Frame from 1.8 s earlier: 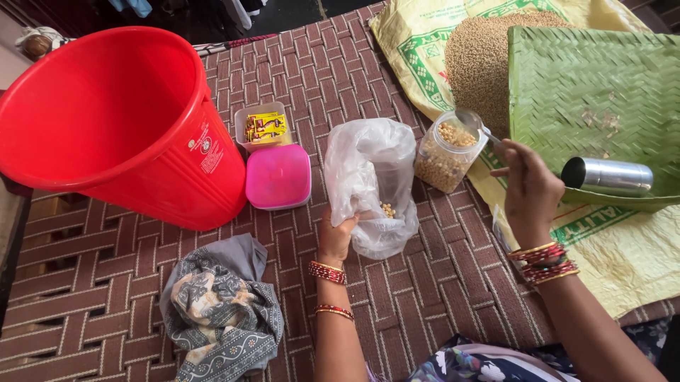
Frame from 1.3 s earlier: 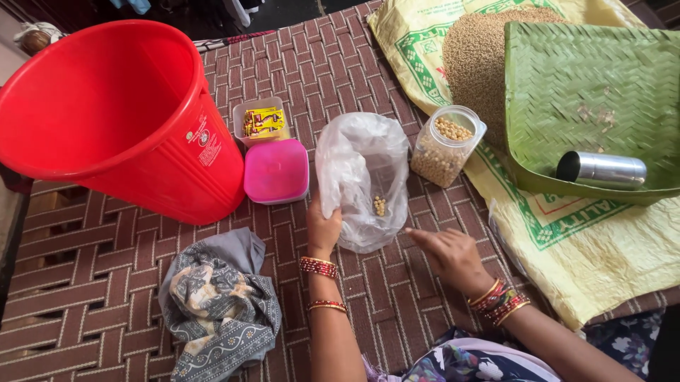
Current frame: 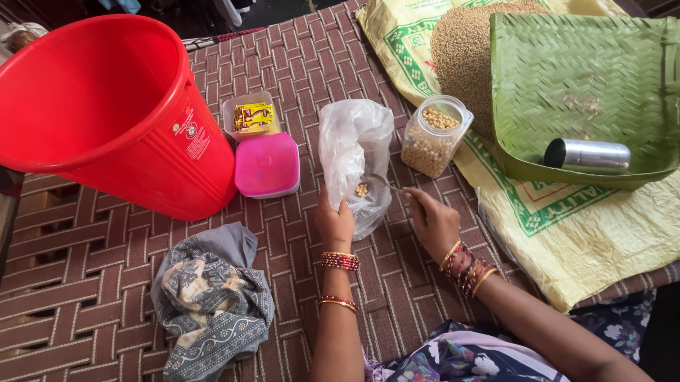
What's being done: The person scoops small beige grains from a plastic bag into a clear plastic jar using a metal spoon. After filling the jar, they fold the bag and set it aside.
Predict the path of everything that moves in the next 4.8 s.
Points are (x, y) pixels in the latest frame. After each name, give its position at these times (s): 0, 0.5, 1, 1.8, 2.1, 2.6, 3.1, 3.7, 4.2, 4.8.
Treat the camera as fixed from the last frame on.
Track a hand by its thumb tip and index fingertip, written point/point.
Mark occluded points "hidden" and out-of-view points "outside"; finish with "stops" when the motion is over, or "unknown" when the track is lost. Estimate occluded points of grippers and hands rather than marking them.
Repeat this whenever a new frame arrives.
translucent white plastic bag: (356, 164) (354, 163) (358, 164) (349, 165) (352, 164) (352, 163) (353, 162) (340, 167) (340, 168) (343, 173)
metal spoon: (389, 187) (381, 174) (387, 184) (393, 172) (416, 133) (442, 108) (386, 186) (421, 122) (446, 116) (431, 108)
left hand: (344, 198)/(329, 180) (344, 197)/(329, 176) (343, 195)/(332, 178) (354, 196)/(345, 188) (350, 194)/(339, 180) (349, 194)/(338, 178) (350, 196)/(343, 181) (344, 196)/(333, 181) stops
right hand: (407, 198)/(406, 189) (405, 189)/(400, 181) (410, 190)/(403, 192) (428, 180)/(415, 183) (468, 151)/(453, 152) (478, 145)/(473, 139) (406, 196)/(402, 191) (476, 143)/(464, 143) (478, 121)/(488, 117) (486, 113)/(489, 118)

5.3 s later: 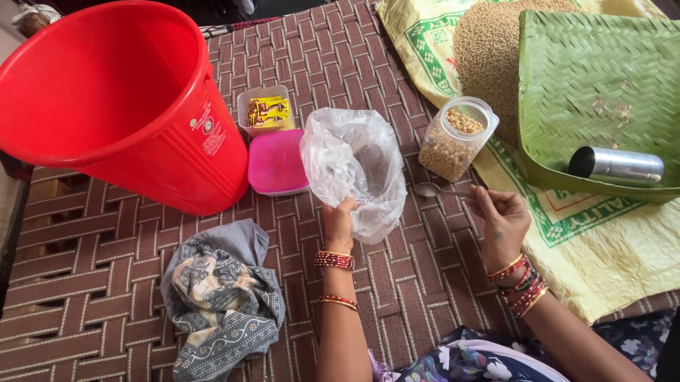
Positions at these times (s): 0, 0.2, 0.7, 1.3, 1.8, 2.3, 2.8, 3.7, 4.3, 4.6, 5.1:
translucent white plastic bag: (354, 170) (356, 172) (391, 175) (372, 182) (358, 199) (338, 208) (344, 198) (332, 179) (332, 201) (332, 213) (357, 200)
metal spoon: (448, 192) (483, 208) stops
left hand: (352, 201)/(342, 177) (352, 204)/(351, 181) (366, 211)/(373, 199) (289, 198)/(295, 181) (253, 227)/(241, 225) (412, 210)/(418, 171) (372, 234)/(381, 237) (359, 203)/(348, 186) (304, 227)/(291, 206) (298, 229)/(290, 217) (122, 347)/(143, 337)
right hand: (483, 190)/(486, 191) (485, 202)/(494, 191) (426, 195)/(403, 190) (428, 180)/(423, 170) (448, 175)/(445, 171) (432, 187)/(422, 183) (437, 179)/(427, 175) (419, 192)/(421, 198) (391, 229)/(405, 185) (396, 222)/(390, 208) (457, 175)/(448, 180)

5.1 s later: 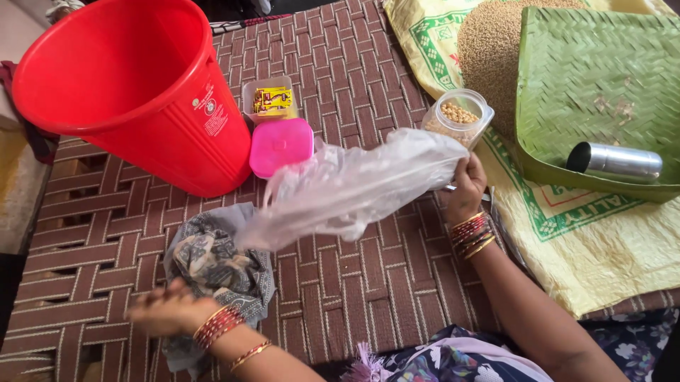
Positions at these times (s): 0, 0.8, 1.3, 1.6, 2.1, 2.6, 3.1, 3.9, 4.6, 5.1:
translucent white plastic bag: (356, 186) (364, 146) (361, 156) (347, 178) (341, 171) (349, 186) (353, 215) (338, 200) (338, 212) (335, 218)
left hand: (133, 306)/(152, 299) (360, 195)/(318, 168) (237, 222)/(232, 215) (203, 261)/(188, 251) (366, 190)/(339, 156) (395, 268)/(379, 215) (315, 248)/(318, 236) (282, 222)/(280, 224) (347, 206)/(325, 184) (323, 209)/(286, 195)
right hand: (453, 165)/(445, 171) (428, 177)/(446, 133) (433, 169)/(439, 139) (413, 190)/(436, 134) (398, 203)/(418, 145) (385, 215)/(372, 203) (388, 219)/(378, 217) (393, 184)/(397, 182) (345, 220)/(341, 183) (346, 216)/(349, 177)

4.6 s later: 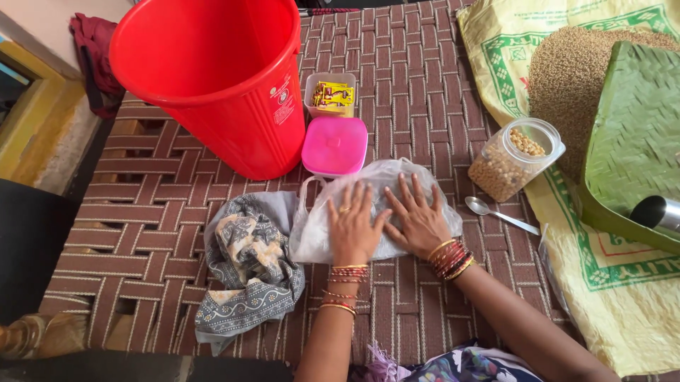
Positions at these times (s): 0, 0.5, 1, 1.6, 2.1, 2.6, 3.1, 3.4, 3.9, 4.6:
translucent white plastic bag: (377, 212) (371, 217) (374, 215) (377, 209) (388, 200) (404, 205) (404, 218) (412, 225) (405, 241) (396, 200)
left hand: (388, 208)/(369, 182) (362, 207)/(327, 186) (321, 202)/(288, 200) (317, 201)/(324, 200) (346, 195)/(359, 186) (373, 198)/(381, 192) (374, 201)/(363, 180) (394, 223)/(387, 203) (372, 220)/(369, 224) (402, 229)/(361, 180)
right hand: (384, 221)/(386, 184) (383, 217)/(392, 179) (379, 256)/(386, 200) (398, 254)/(384, 201) (420, 222)/(411, 186) (451, 223)/(421, 205) (445, 215)/(422, 196) (431, 219)/(427, 204) (441, 231)/(447, 233) (434, 227)/(421, 227)

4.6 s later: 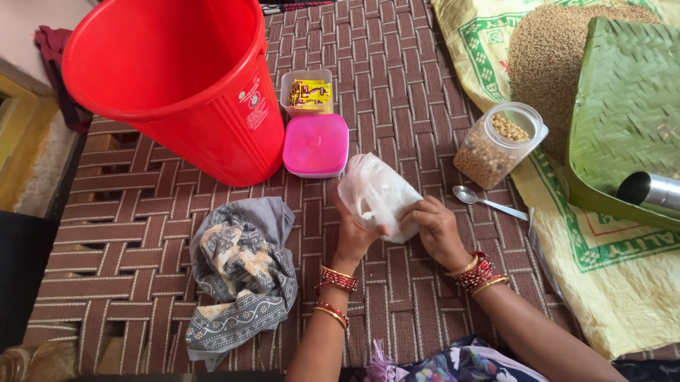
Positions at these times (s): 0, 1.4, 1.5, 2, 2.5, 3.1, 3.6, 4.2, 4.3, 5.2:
translucent white plastic bag: (379, 196) (161, 231) (146, 239) (195, 236) (194, 224) stops
clear plastic jar of grains: (499, 145) (323, 199) (253, 222) (125, 206) (148, 210) (149, 206) (149, 206) (149, 206) (149, 206) (128, 222)
plastic box with pink lid: (316, 145) (316, 145) (316, 145) (316, 145) (316, 145) (316, 145) (289, 204) (65, 302) (68, 295) (3, 373)
left hand: (385, 227)/(342, 179) (166, 238)/(161, 253) (160, 241)/(156, 256) (169, 237)/(167, 232) (189, 230)/(151, 238) (154, 250)/(130, 255) (149, 260)/(134, 261) (188, 250)/(168, 256) (186, 251)/(165, 258) (170, 217)/(135, 241)
right hand: (419, 221)/(406, 223) (340, 239)/(346, 153) (284, 258)/(270, 183) (148, 238)/(137, 176) (183, 237)/(160, 175) (337, 160)/(358, 146) (328, 202)/(328, 190) (132, 281)/(134, 254) (136, 277)/(137, 256) (432, 207)/(426, 192)

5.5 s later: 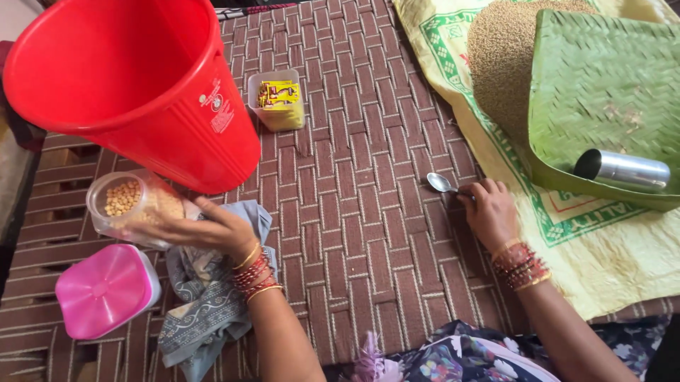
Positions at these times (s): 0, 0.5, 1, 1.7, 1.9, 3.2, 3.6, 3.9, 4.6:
metal spoon: (455, 190) (403, 216) (206, 164) (205, 171) hidden hidden hidden hidden hidden
clear plastic jar of grains: (136, 207) (207, 182) stops
clear tub with yellow packet: (276, 100) (276, 100) (276, 100) (276, 100) (276, 100) (364, 144) (203, 311) (131, 346) (142, 328)
left hand: (196, 198)/(146, 206) (400, 213)/(413, 203) (198, 169)/(193, 171) (193, 176)/(163, 147) (211, 158)/(187, 150) (385, 163)/(333, 148) (261, 299)/(178, 320) (184, 324)/(106, 372) (197, 313)/(130, 341)
right hand: (462, 197)/(466, 191) (409, 237)/(405, 219) (409, 269)/(401, 259) (411, 267)/(402, 258) (411, 266)/(403, 257) (406, 254)/(401, 247) (406, 256)/(400, 248) (407, 255)/(402, 245) (404, 261)/(401, 252)

